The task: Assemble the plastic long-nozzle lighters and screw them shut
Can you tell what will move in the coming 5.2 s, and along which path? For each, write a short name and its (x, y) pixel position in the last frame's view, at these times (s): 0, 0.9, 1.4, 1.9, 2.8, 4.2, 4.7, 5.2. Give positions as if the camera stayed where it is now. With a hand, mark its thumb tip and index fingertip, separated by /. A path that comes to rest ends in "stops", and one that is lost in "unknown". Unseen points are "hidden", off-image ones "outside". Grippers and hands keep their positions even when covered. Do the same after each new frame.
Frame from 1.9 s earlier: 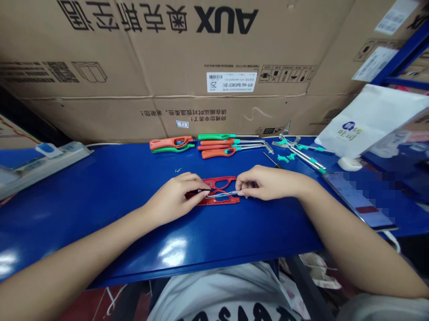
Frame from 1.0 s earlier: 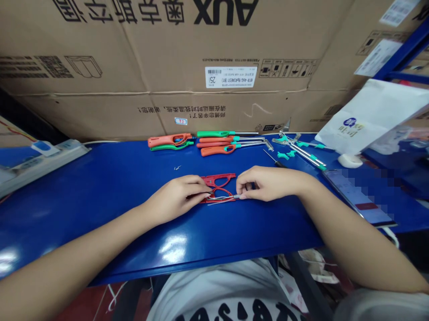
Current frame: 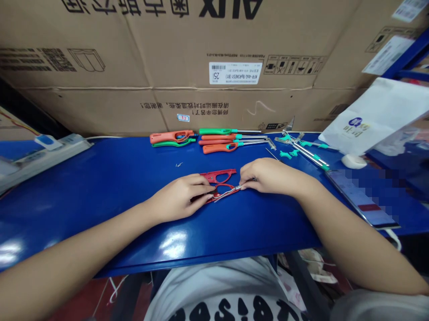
metal nozzle tube with wires: (239, 187) (239, 196) hidden hidden hidden (240, 197) hidden hidden
left hand: (211, 196)/(219, 193) (212, 197)/(216, 195) (214, 197)/(216, 197) (213, 204)/(216, 197) (214, 204)/(218, 197) (209, 204)/(215, 198) (210, 205)/(216, 205) (210, 205)/(216, 204)
right hand: (243, 186)/(243, 191) (238, 197)/(248, 196) (228, 197)/(223, 194) (222, 194)/(216, 194) (226, 194)/(220, 197) (236, 201)/(229, 200) (233, 202)/(229, 204) (231, 202)/(227, 204)

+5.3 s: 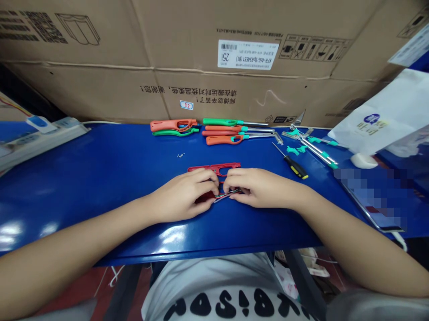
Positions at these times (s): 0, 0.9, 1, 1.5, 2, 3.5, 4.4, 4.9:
left hand: (212, 199)/(219, 199) (214, 200)/(217, 199) (214, 200)/(217, 200) (213, 199)/(218, 198) (214, 199)/(219, 198) (215, 200)/(220, 199) (215, 201)/(226, 198) (218, 202)/(230, 198)

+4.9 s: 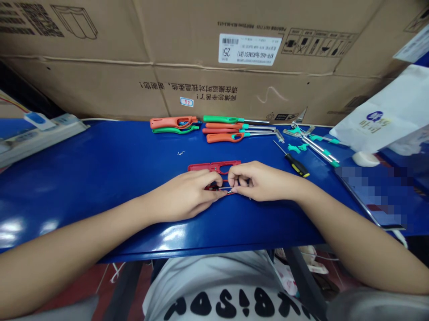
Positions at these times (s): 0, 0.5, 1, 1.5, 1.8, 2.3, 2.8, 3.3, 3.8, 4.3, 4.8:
red lighter casing half: (221, 189) (222, 190) (224, 190) (222, 188) (222, 187) (223, 187) (223, 187) (224, 185) (216, 186) (215, 186) (212, 187)
teal plastic trigger: hidden hidden hidden hidden hidden hidden hidden hidden hidden (301, 135) (222, 175)
left hand: (218, 199)/(231, 196) (217, 199)/(231, 194) (217, 200)/(223, 201) (216, 195)/(222, 196) (216, 195)/(223, 196) (215, 193)/(222, 196) (215, 193)/(221, 197) (214, 192)/(222, 194) (210, 192)/(216, 188) (209, 193)/(216, 186) (218, 182)/(219, 177)
right hand: (238, 190)/(234, 190) (238, 191)/(236, 188) (240, 192)/(238, 190) (240, 192)/(233, 193) (238, 190)/(228, 193) (239, 191)/(232, 191) (244, 187)/(237, 192) (255, 175)/(248, 177) (299, 148)/(293, 140) (298, 145)/(294, 139) (227, 180)/(220, 171)

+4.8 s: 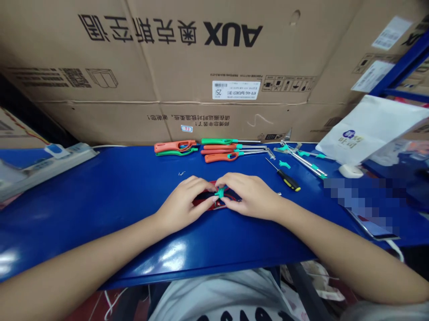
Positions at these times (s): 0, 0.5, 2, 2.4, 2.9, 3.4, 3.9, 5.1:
left hand: (217, 199)/(217, 195) (214, 194)/(213, 199) (213, 207)/(218, 199) stops
right hand: (225, 198)/(217, 189) (223, 196)/(224, 194) (235, 199)/(235, 201) (233, 201)/(234, 203) (232, 201)/(233, 203) (227, 203)/(229, 203) (234, 199)/(235, 201) (228, 203)/(230, 205)

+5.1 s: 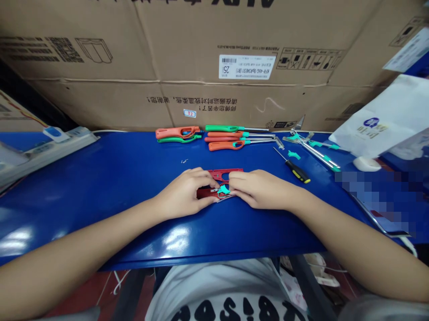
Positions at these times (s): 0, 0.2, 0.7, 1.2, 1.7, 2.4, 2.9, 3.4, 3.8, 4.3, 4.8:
red lighter casing half: (210, 193) (211, 193) (211, 194) (211, 193) (218, 195) (220, 193) (225, 192) (226, 196) (224, 197) (217, 197) (217, 197)
clear lighter fuel tank with valve: (280, 143) (280, 143) (280, 143) (280, 143) (280, 143) (280, 143) (280, 137) (282, 142) (282, 142) (226, 181) (218, 182)
left hand: (218, 198)/(221, 191) (218, 198)/(221, 191) (218, 198)/(221, 191) (219, 196)/(225, 186) (218, 197)/(226, 190) (219, 196)/(224, 189) (218, 196)/(227, 189) (220, 199)/(230, 193) (221, 201)/(233, 189) (220, 191)/(228, 173) (223, 186)/(220, 187)
right hand: (232, 193)/(234, 195) (232, 193)/(235, 196) (234, 192)/(235, 198) (233, 191)/(234, 196) (230, 191)/(230, 192) (228, 189)/(230, 190) (278, 140)/(275, 140) (281, 146)/(283, 151) (285, 146)/(284, 145) (233, 184)/(228, 183) (230, 198)/(231, 192)

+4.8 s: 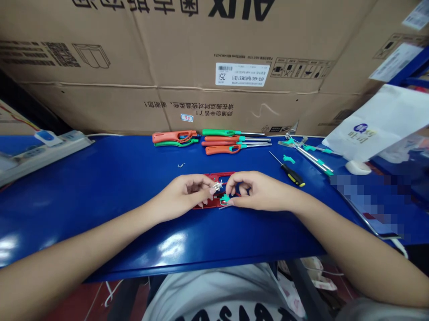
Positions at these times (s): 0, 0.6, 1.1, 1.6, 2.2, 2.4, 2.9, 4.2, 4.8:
right hand: (227, 203)/(228, 197) (225, 194)/(229, 191) (222, 188)/(227, 192) stops

